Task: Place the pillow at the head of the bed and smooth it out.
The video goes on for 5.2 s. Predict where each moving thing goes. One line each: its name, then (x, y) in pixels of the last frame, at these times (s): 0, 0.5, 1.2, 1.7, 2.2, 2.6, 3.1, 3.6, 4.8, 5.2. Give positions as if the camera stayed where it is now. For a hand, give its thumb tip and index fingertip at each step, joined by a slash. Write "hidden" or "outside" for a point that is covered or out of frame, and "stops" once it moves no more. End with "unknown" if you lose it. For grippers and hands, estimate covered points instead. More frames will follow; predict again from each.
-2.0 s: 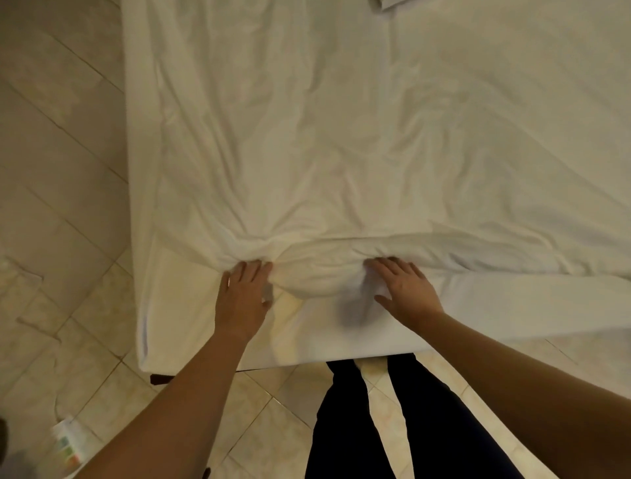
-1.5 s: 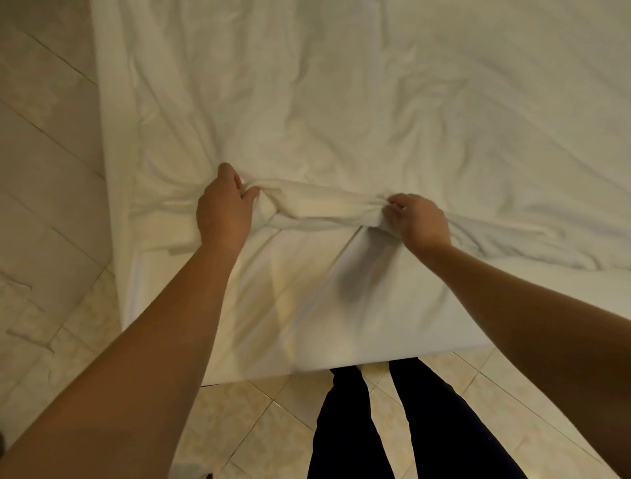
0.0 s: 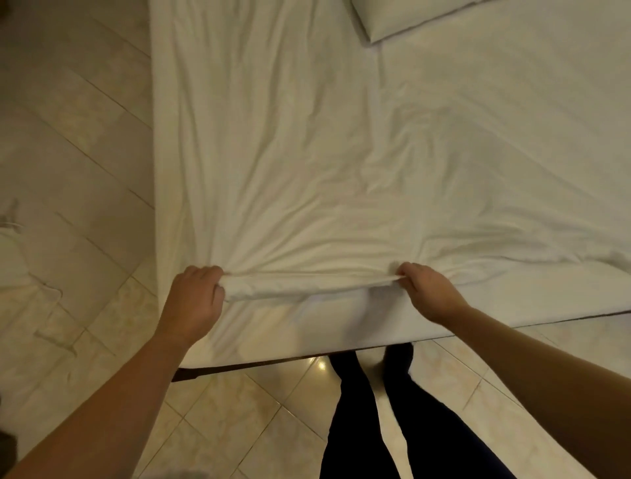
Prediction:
white bed sheet: (385, 138) (388, 166) (357, 187) (336, 202) (346, 193) (382, 142) (382, 142) (382, 142) (382, 142) (579, 153)
left hand: (217, 285)/(219, 288) (155, 344)/(183, 310) (164, 390)/(194, 346) (169, 371)/(171, 340) (165, 382)/(169, 391) (202, 371)/(206, 347) (278, 375)/(276, 348) (402, 386)/(391, 352) outside/(630, 269) outside
right hand: (402, 278)/(401, 279) (392, 298)/(387, 294) (365, 344)/(361, 341) (363, 336)/(359, 330) (369, 353)/(360, 338) (391, 362)/(389, 337) (484, 380)/(482, 347) outside outside outside

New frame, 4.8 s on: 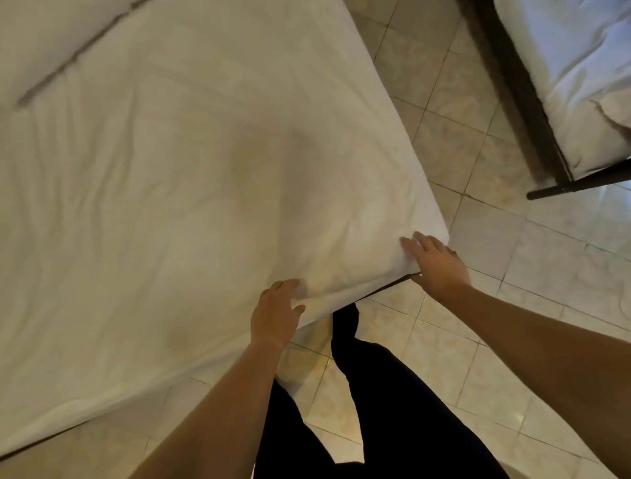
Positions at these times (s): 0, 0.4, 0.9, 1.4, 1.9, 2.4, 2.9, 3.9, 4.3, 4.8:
white bed sheet: (187, 178) (213, 181) (178, 175) (162, 131) stops
left hand: (302, 305)/(298, 280) (313, 298)/(317, 306) (317, 308)/(310, 296) (240, 354)/(218, 330) outside outside outside outside outside outside
right hand: (415, 279)/(407, 240) (434, 256)/(423, 251) (446, 270)/(432, 253) (401, 272)/(398, 237) (241, 337)/(236, 285) outside/(34, 435) outside outside outside outside

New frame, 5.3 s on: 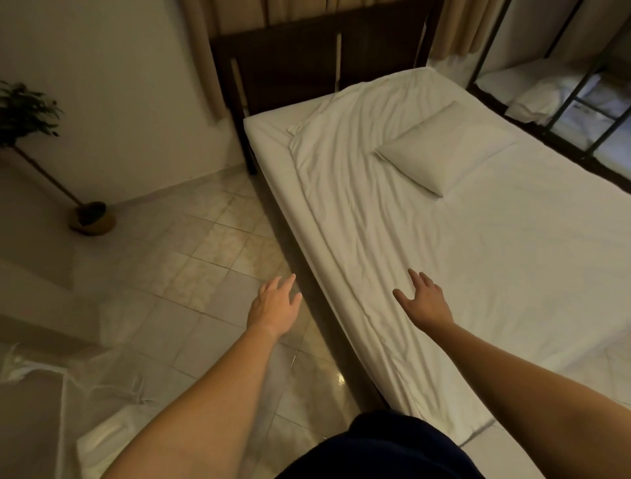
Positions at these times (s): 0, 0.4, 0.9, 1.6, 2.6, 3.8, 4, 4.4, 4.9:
white bed sheet: (458, 222) (458, 222) (458, 222) (458, 222) (458, 222) (336, 127) (335, 119) (330, 107) (323, 118)
left hand: (299, 291)/(292, 272) (284, 243)/(281, 229) (261, 172)/(259, 165) (242, 114)/(246, 111) (270, 93)/(279, 92) (291, 117)/(299, 124) (281, 107)/(284, 111) (259, 91)/(255, 93) (249, 96)/(252, 104)
right hand: (397, 290)/(413, 270) (375, 253)/(392, 240) (334, 183)/(349, 174) (295, 134)/(312, 132) (291, 115)/(305, 119) (295, 143)/(300, 143) (288, 135)/(291, 134) (271, 122)/(273, 121) (265, 130)/(270, 131)

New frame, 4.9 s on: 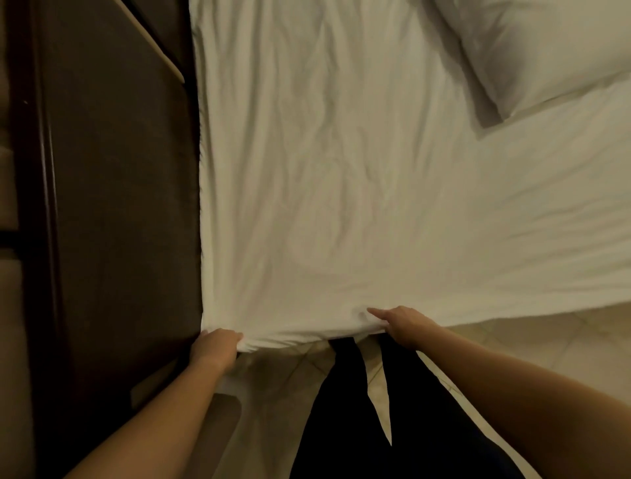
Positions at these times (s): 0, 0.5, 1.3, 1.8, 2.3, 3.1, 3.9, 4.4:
white bed sheet: (414, 173) (458, 145) stops
white pillow: (537, 44) (537, 44) (537, 44) (537, 44) (537, 44) (537, 44) outside (563, 98)
left hand: (231, 338)/(238, 330) (274, 317)/(268, 301) (454, 232)/(422, 206) (533, 154)/(497, 132) (584, 95)/(541, 82) (561, 30)/(505, 25) outside (549, 179)/(541, 196)
right hand: (389, 322)/(369, 305) (392, 305)/(390, 280) (597, 233)/(590, 192) outside outside outside outside outside

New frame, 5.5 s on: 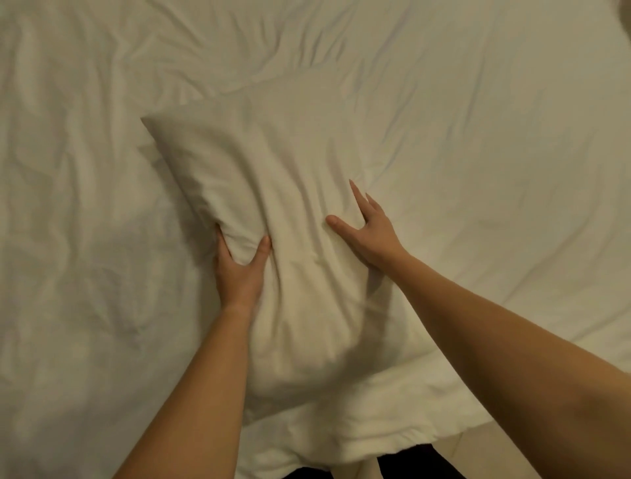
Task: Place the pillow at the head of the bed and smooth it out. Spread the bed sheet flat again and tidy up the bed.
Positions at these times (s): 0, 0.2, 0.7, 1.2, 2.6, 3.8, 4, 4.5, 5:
white pillow: (291, 237) (299, 249) (239, 351) outside outside outside outside outside hidden
left hand: (268, 236)/(223, 228) (272, 241)/(231, 233) (176, 340)/(77, 269) outside outside outside outside outside/(347, 398) outside
right hand: (328, 217)/(351, 180) (326, 230)/(357, 187) (261, 334)/(329, 260) outside/(81, 308) outside outside outside outside outside

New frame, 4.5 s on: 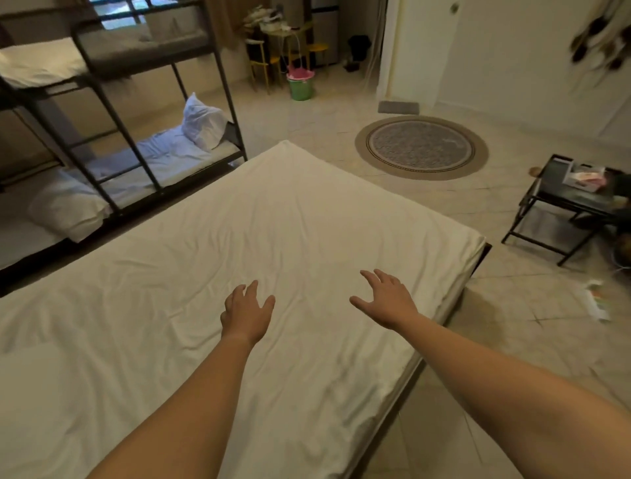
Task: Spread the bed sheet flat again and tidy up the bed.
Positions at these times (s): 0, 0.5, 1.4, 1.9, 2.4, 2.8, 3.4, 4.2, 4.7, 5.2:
white bed sheet: (242, 281) (242, 281) (242, 281) (242, 281) (242, 281) (242, 281) (387, 198) (351, 214) (320, 275) (242, 338)
left hand: (271, 296)/(254, 282) (331, 236)/(316, 227) (384, 188)/(371, 185) (386, 168)/(375, 166) (383, 165)/(372, 162) (388, 176)/(371, 174) (373, 184)/(369, 178) (334, 189)/(327, 188) (297, 226)/(290, 224) (233, 263)/(231, 260)
right hand: (352, 296)/(365, 270) (407, 251)/(419, 234) (459, 208)/(461, 199) (453, 202)/(456, 196) (439, 208)/(442, 200) (439, 215)/(441, 205) (446, 212)/(445, 213) (436, 235)/(428, 235) (420, 297)/(410, 297) (349, 365)/(339, 366)

